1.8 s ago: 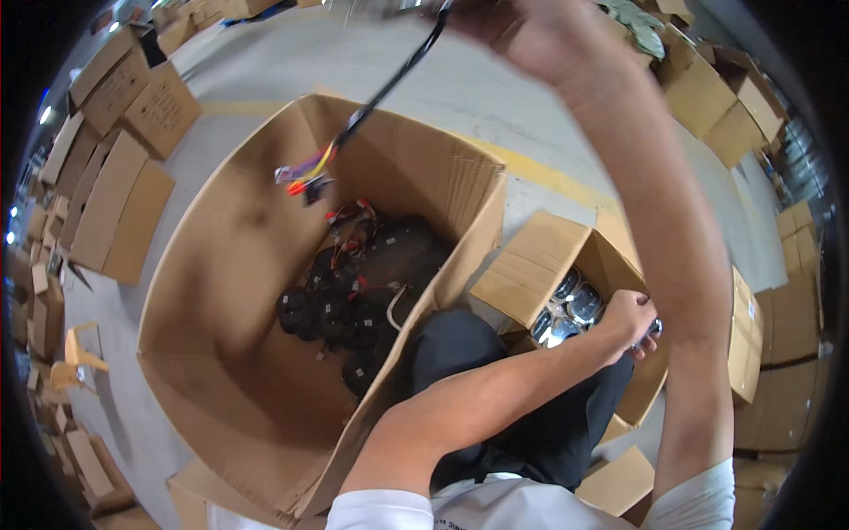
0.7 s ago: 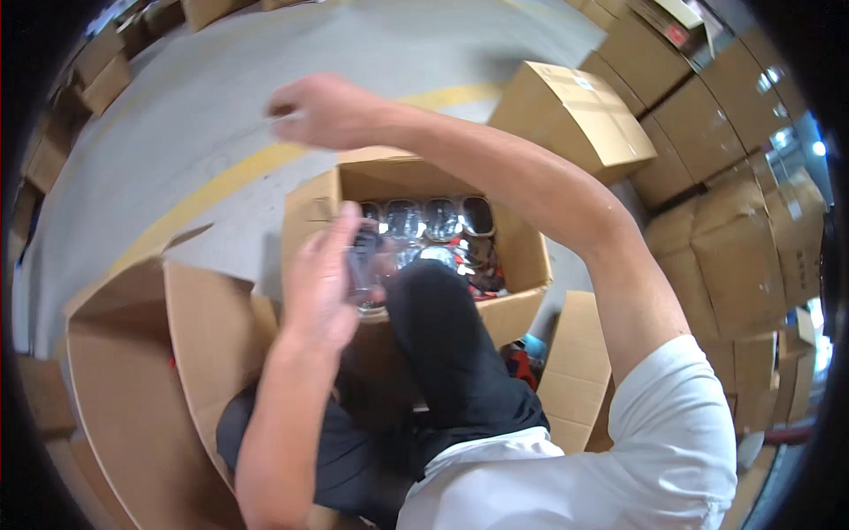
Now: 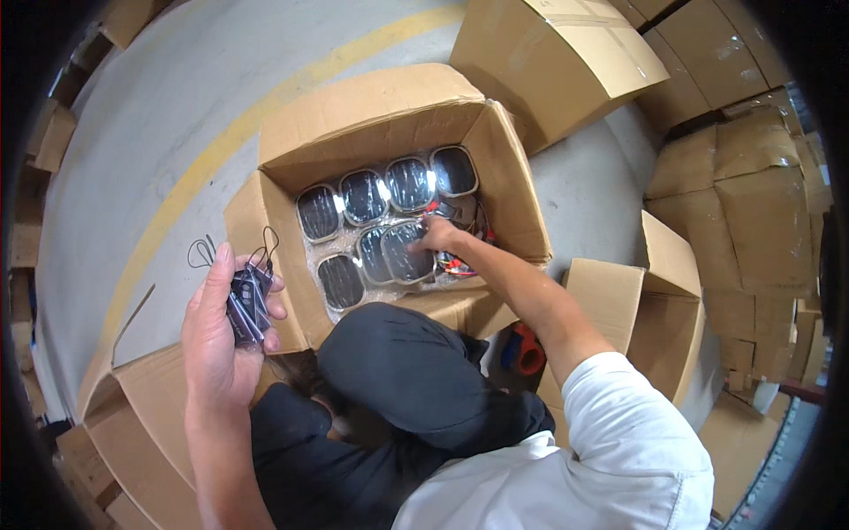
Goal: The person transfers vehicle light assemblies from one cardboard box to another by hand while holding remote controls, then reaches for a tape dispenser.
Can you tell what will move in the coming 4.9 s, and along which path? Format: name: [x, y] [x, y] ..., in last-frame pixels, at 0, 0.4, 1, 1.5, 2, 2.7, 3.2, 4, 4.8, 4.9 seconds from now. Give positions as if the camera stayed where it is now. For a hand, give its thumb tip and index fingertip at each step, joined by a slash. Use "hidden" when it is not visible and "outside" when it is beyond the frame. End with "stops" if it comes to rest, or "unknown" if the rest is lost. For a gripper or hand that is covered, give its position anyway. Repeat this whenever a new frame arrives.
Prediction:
bunch of black remote controls: [248, 302] [226, 334] [198, 382] [311, 380] [266, 406] [227, 429] [170, 359] [163, 383] [204, 380] [204, 375]
chrome-rimmed vehicle light: [407, 250] [426, 206] outside hidden outside hidden hidden hidden hidden hidden
chrome-rimmed vehicle light: [454, 171] [454, 171] [454, 171] [454, 171] [454, 171] [454, 171] [440, 182] [452, 106] hidden hidden
left hand: [216, 244]/[256, 262] [185, 278]/[225, 288] [144, 343]/[190, 338] [253, 348]/[302, 357] [284, 343]/[311, 356] [185, 394]/[217, 402] [132, 313]/[169, 319] [120, 340]/[161, 336] [146, 348]/[194, 352] [148, 338]/[190, 346]
right hand: [414, 251]/[424, 226] [438, 192]/[446, 192] outside unknown

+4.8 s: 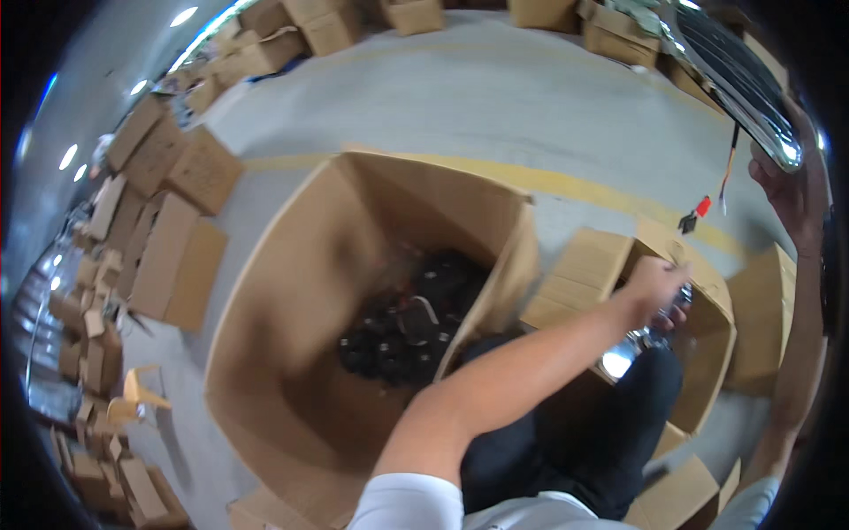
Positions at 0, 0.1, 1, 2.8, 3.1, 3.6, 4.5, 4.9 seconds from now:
bunch of black remote controls: [678, 299] [669, 298] hidden [638, 293] [629, 308] [657, 321] stops
chrome-rimmed vehicle light: [732, 79] [644, 39] [431, 316] hidden hidden hidden hidden hidden
chrome-rimmed vehicle light: hidden hidden hidden [768, 295] [769, 236] [350, 184] [395, 284] hidden
left hand: [696, 264]/[689, 288] [684, 259]/[680, 283] [480, 220]/[492, 237] [659, 259]/[650, 279] [655, 272]/[648, 291] [676, 294]/[672, 314] [671, 308]/[666, 334] [671, 284]/[670, 312]
right hand: [789, 119]/[759, 85] [710, 58]/[678, 19] [436, 267]/[444, 260] [778, 300]/[775, 310] [792, 233]/[787, 249] [362, 159]/[381, 161] [422, 286]/[411, 271] [441, 286]/[439, 278]

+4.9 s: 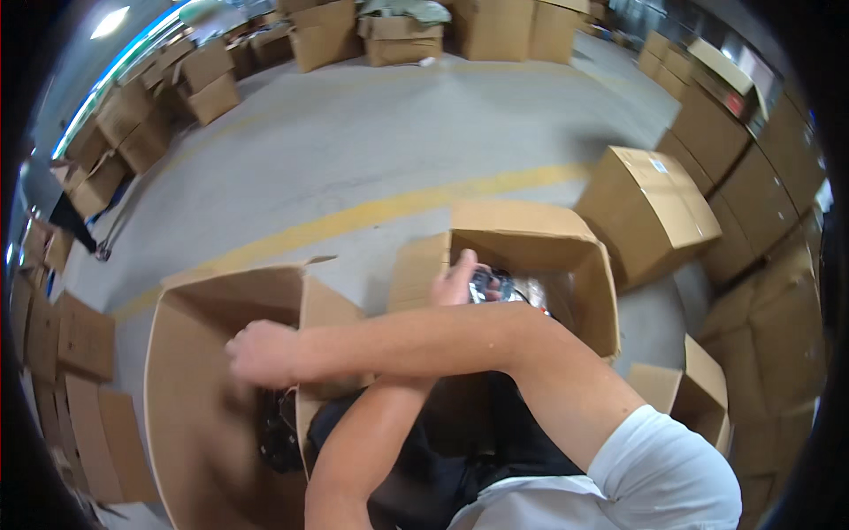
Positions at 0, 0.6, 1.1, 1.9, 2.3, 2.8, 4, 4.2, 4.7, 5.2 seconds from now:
bunch of black remote controls: [480, 285] [413, 245] [444, 239] [486, 218] [499, 216] [508, 225] [514, 227] stops
left hand: [467, 249]/[485, 272] [390, 224]/[421, 223] [417, 218]/[448, 221] [455, 194]/[495, 194] [468, 191]/[513, 194] [474, 197]/[526, 204] [484, 201]/[530, 210] [484, 200]/[529, 210] [492, 197]/[530, 211] [493, 198]/[531, 212]
right hand: [266, 377]/[262, 371] [458, 296]/[466, 264] [468, 297]/[483, 257] [540, 293]/[569, 242] [528, 294]/[553, 242] [538, 305]/[566, 254] [548, 302]/[578, 252] [547, 302]/[574, 252] stops

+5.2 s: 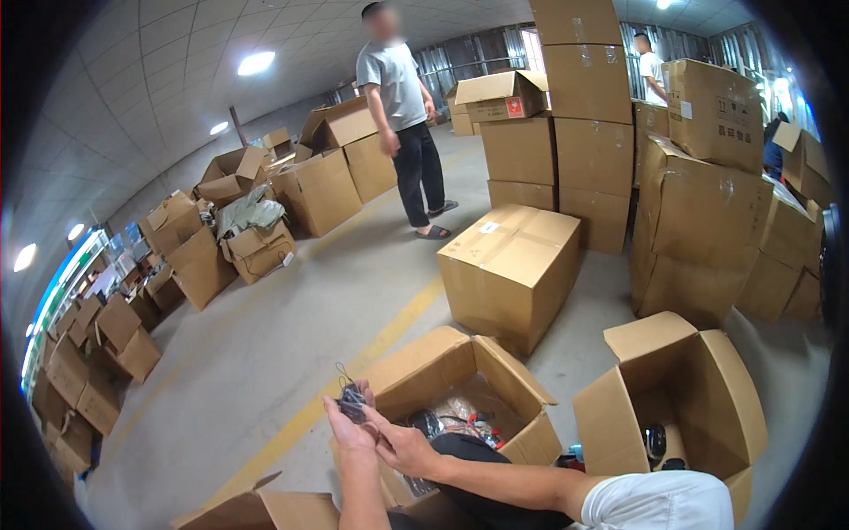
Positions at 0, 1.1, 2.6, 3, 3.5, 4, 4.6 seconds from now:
left hand: [323, 396]/[354, 387] [328, 397]/[353, 386] [339, 387]/[355, 388] [335, 391]/[346, 393] [345, 391]/[352, 396] stops

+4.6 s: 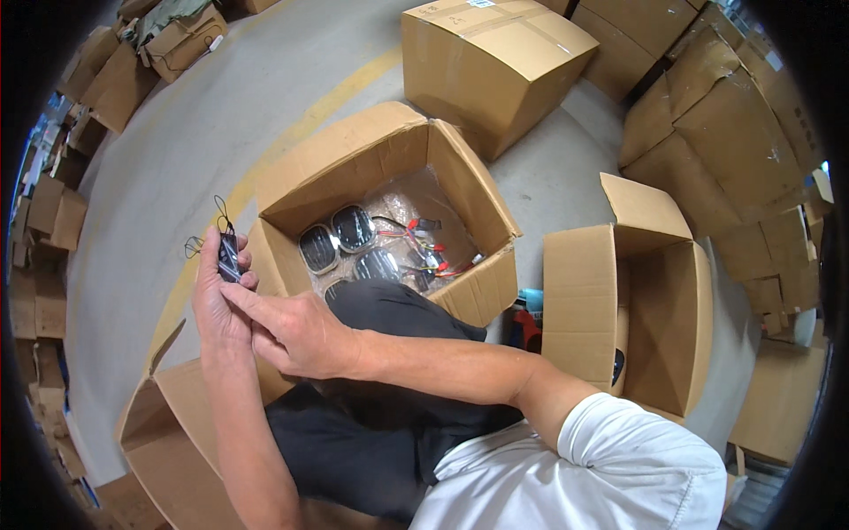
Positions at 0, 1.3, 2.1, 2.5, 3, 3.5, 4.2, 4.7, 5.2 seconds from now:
bunch of black remote controls: [228, 257] [247, 315] [263, 317] [317, 317] [303, 300] [266, 334] [228, 372] [243, 315] [244, 312]
chrome-rimmed vehicle light: [377, 268] [378, 284] [291, 131] [125, 273] [155, 515] [239, 503] hidden hidden hidden
left hand: [212, 230]/[227, 240] [244, 288]/[257, 299] [262, 291]/[274, 300] [333, 308]/[344, 315] [310, 303]/[328, 311] [297, 315]/[311, 321] [220, 347]/[236, 346] [234, 284]/[243, 293] [237, 286]/[246, 297]
right hand: [261, 331]/[227, 286] [379, 279]/[390, 265] [321, 102]/[322, 110] [129, 215]/[157, 204] [127, 510]/[122, 489] [230, 499]/[232, 498] [143, 352]/[145, 344] [401, 225]/[402, 224] [395, 237]/[398, 231]

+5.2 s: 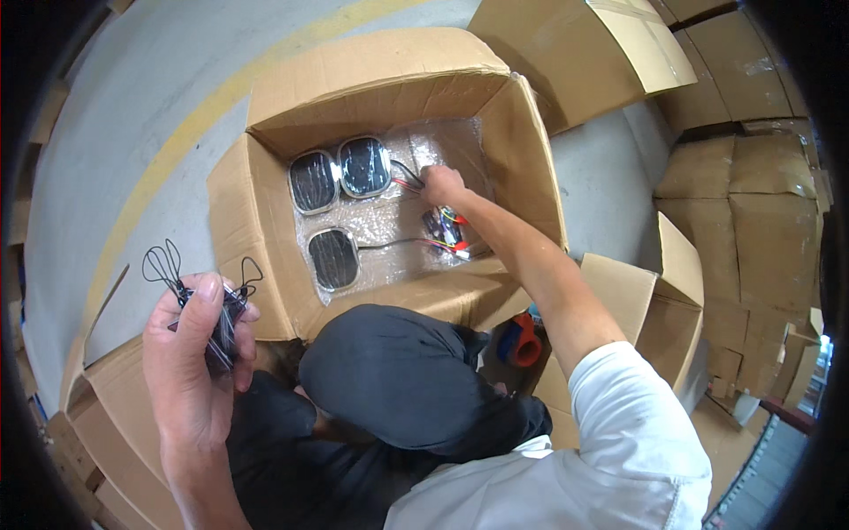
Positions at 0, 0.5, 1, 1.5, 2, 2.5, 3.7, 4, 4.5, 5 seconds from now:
bunch of black remote controls: [220, 329] [222, 342] [225, 345] [223, 359] [229, 388] [355, 371] [231, 361] [279, 304] [314, 331] [345, 322]
chrome-rimmed vehicle light: [363, 167] [356, 167] [368, 160] [360, 159] [322, 144] hidden hidden hidden hidden hidden
chrome-rimmed vehicle light: [313, 182] [313, 182] [313, 182] [313, 182] [359, 200] [45, 355] hidden hidden hidden hidden
chrome-rimmed vehicle light: [333, 258] [333, 258] [333, 258] [333, 258] [333, 258] [333, 258] [333, 258] [333, 258] [407, 220] hidden
left hand: [207, 273]/[223, 289] [204, 283]/[222, 296] [209, 291]/[233, 304] [206, 300]/[231, 309] [223, 365]/[241, 349] [387, 403]/[387, 394] [297, 336]/[290, 341] [313, 282]/[309, 292] [367, 323]/[354, 328] [380, 363]/[367, 349]
right hand: [427, 188]/[432, 180] [426, 162]/[427, 166] [425, 194]/[429, 188] [428, 171]/[432, 168] [328, 98]/[343, 99] unknown

